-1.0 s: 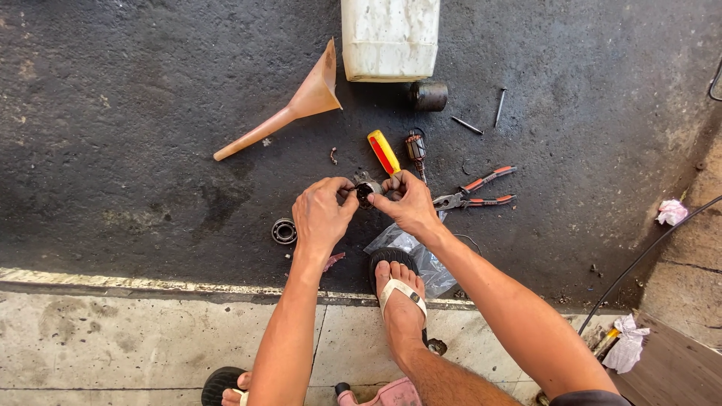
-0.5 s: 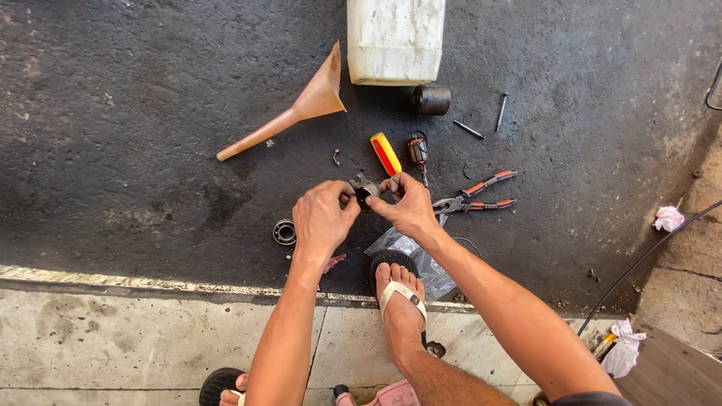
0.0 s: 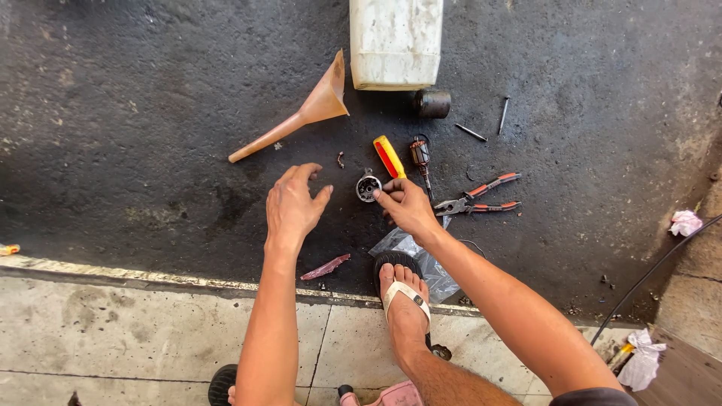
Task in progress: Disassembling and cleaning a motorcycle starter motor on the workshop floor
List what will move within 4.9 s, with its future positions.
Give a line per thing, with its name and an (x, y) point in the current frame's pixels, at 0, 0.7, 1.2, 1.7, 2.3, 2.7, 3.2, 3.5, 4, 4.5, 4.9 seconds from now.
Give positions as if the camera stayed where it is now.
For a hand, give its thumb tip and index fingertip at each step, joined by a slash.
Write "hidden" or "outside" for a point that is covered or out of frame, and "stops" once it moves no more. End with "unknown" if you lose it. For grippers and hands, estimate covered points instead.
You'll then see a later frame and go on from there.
round metal starter motor end housing: (368, 188) (207, 271) (207, 271) (207, 271) (411, 213) (424, 244) (420, 266) (429, 269) (421, 260) (417, 265) (419, 266)
right hand: (375, 194)/(385, 191) (400, 158)/(407, 154) (317, 204)/(322, 202) (484, 215)/(483, 198) (405, 222)/(426, 204) (431, 246)/(434, 232) (439, 273)/(434, 250) (452, 276)/(448, 251) (438, 261)/(440, 251) (435, 265)/(434, 255) (439, 265)/(432, 256)

